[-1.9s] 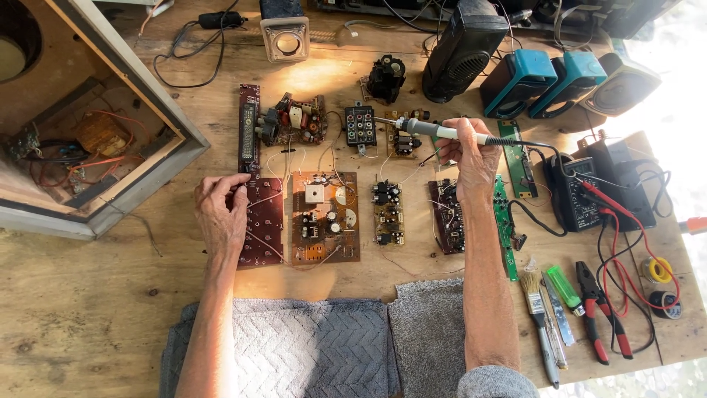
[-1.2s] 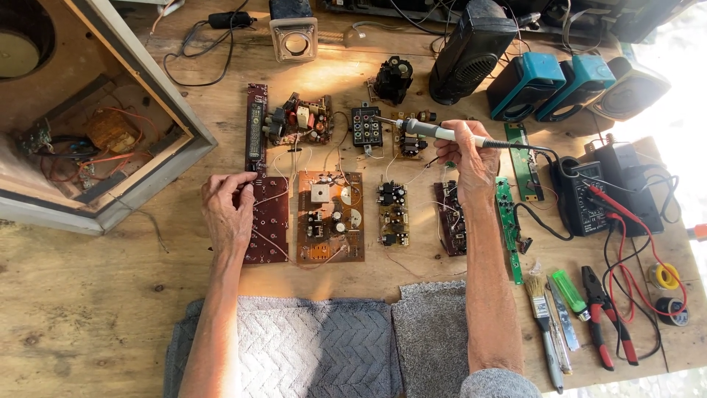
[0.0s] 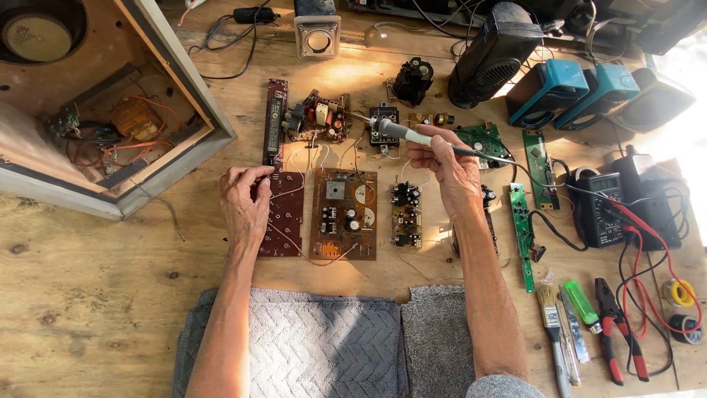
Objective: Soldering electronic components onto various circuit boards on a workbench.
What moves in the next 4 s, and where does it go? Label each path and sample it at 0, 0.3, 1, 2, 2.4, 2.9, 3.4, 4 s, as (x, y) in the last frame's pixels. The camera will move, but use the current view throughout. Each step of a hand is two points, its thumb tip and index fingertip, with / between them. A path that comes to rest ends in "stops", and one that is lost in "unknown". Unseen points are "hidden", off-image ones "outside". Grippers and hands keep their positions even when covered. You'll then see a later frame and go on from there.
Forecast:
gray and white soldering iron: (412, 136) (408, 138) (406, 140) stops
right hand: (436, 137)/(420, 126) (433, 140)/(417, 127) (433, 139)/(415, 129) (422, 142)/(409, 136) (429, 138)/(415, 134) stops

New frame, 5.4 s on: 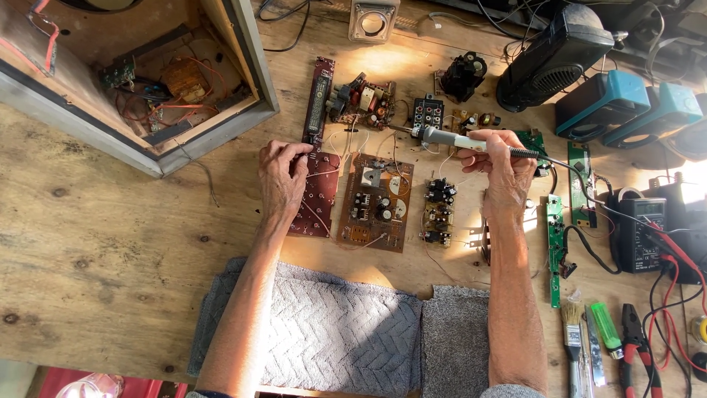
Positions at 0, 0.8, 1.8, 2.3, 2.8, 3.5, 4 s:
gray and white soldering iron: (457, 140) (429, 139) (427, 140) (423, 142) (418, 142) (413, 142) (412, 143)
right hand: (491, 137)/(474, 133) (460, 143)/(444, 132) (458, 144)/(442, 133) (453, 146)/(436, 135) (446, 148)/(431, 136) (440, 147)/(426, 135) (440, 148)/(425, 136)

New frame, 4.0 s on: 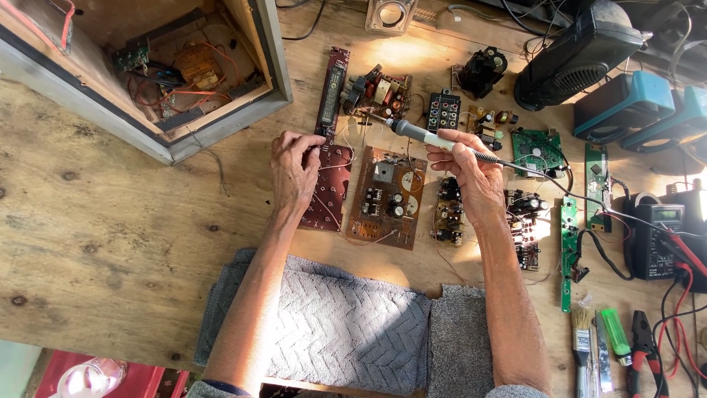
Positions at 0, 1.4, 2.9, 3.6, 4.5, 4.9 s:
gray and white soldering iron: (429, 138) (470, 149) (516, 162) (508, 163) (492, 157) (489, 156)
right hand: (458, 145)/(442, 131) (504, 134)/(489, 142) (537, 143)/(515, 159) (527, 147)/(512, 156) (516, 138)/(501, 148) (516, 137)/(501, 147)

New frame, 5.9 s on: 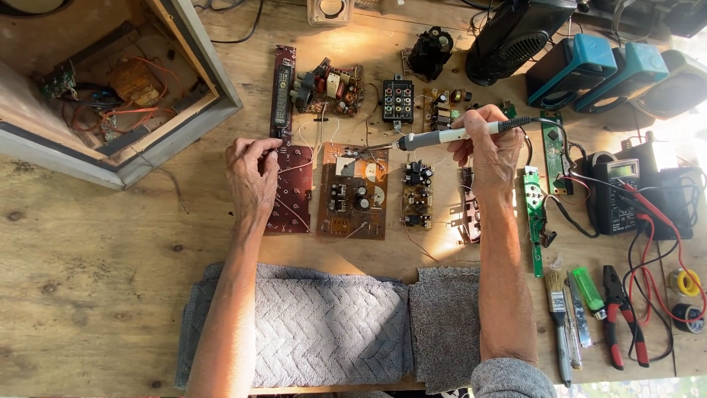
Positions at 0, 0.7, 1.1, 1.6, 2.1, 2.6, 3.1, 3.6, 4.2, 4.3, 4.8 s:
gray and white soldering iron: (442, 136) (429, 138) (428, 138) (446, 137) (444, 142) (442, 142) (434, 144) (432, 144) stops
right hand: (465, 113)/(455, 124) (449, 115)/(439, 126) (447, 116)/(438, 127) (469, 113)/(460, 126) (466, 113)/(456, 129) (467, 112)/(456, 129) (455, 115)/(446, 131) (453, 117)/(445, 131) (449, 118)/(439, 132) stops

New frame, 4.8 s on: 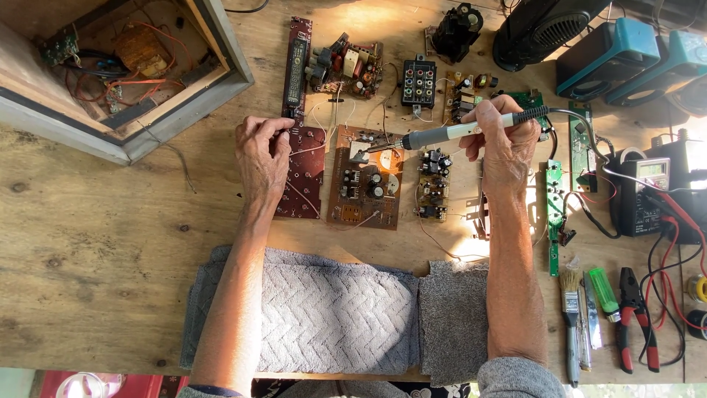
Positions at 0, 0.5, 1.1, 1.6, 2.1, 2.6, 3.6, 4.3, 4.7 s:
gray and white soldering iron: (451, 133) (458, 129) (544, 127) (537, 129) (545, 130) (550, 132) (548, 133) (546, 129) (546, 126)
right hand: (477, 104)/(465, 119) (491, 98)/(478, 114) (598, 91)/(564, 116) (586, 93)/(555, 121) (597, 91)/(561, 119) (601, 92)/(564, 123) (599, 92)/(563, 124) (578, 91)/(557, 120) (584, 88)/(554, 120)

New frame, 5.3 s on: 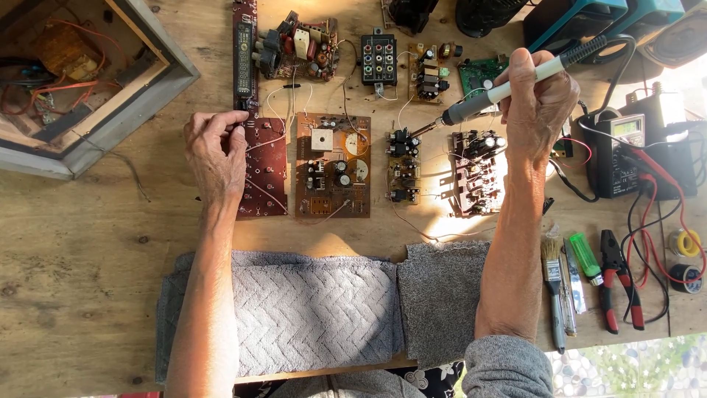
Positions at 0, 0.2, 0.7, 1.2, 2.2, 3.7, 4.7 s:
right hand: (522, 53)/(497, 88) (525, 52)/(499, 87) (522, 53)/(498, 88) (522, 55)/(500, 87) (521, 62)/(503, 82) (519, 73)/(500, 81) (519, 66)/(499, 85)

